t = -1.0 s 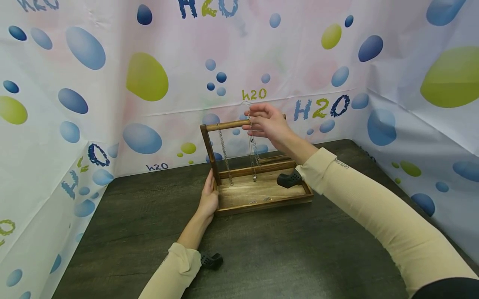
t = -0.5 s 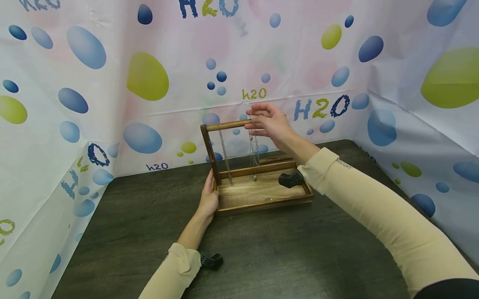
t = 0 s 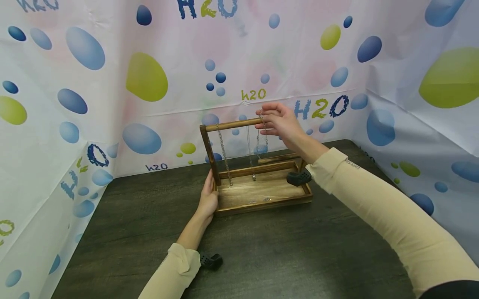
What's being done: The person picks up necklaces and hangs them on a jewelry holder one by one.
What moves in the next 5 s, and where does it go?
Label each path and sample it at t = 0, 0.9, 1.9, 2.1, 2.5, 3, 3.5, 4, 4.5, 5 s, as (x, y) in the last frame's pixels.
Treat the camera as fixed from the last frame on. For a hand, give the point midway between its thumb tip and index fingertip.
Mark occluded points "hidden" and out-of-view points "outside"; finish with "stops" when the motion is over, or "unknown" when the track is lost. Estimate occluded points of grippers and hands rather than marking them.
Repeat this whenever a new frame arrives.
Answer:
right hand: (262, 111) (269, 112) (267, 126) (268, 128) (265, 134) (244, 147) (232, 175) (251, 180) (265, 189) (265, 197)

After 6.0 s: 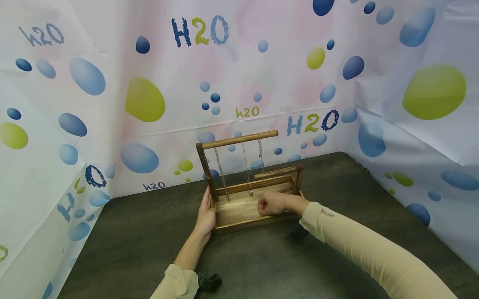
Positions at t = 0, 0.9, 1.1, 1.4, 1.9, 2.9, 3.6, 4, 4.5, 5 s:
thin delicate chain necklace: hidden hidden hidden hidden (250, 216) (243, 213) (235, 204) (230, 200) (230, 191) (232, 183)
right hand: (262, 215) (259, 214) (256, 215) (252, 217) (249, 218) (244, 213) (234, 200) (227, 190) (224, 173) (223, 158)

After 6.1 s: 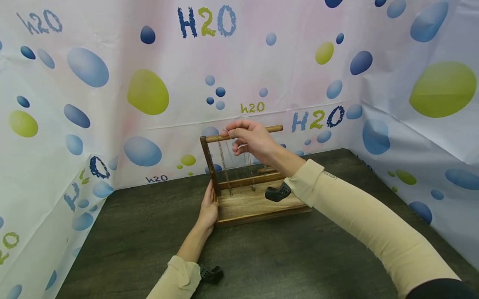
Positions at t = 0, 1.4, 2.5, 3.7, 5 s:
thin delicate chain necklace: (243, 159) (255, 155) (282, 144) (288, 139) (278, 149)
right hand: (227, 131) (247, 124) (276, 116) (284, 108) (273, 121)

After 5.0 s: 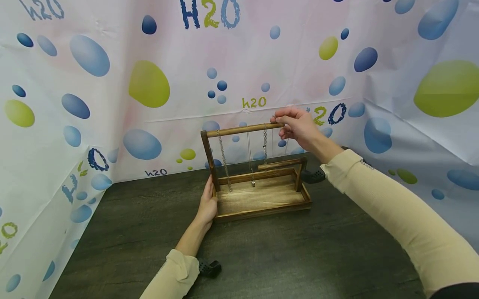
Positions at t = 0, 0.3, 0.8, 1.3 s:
right hand: (274, 116) (277, 120) (280, 131) (282, 131)

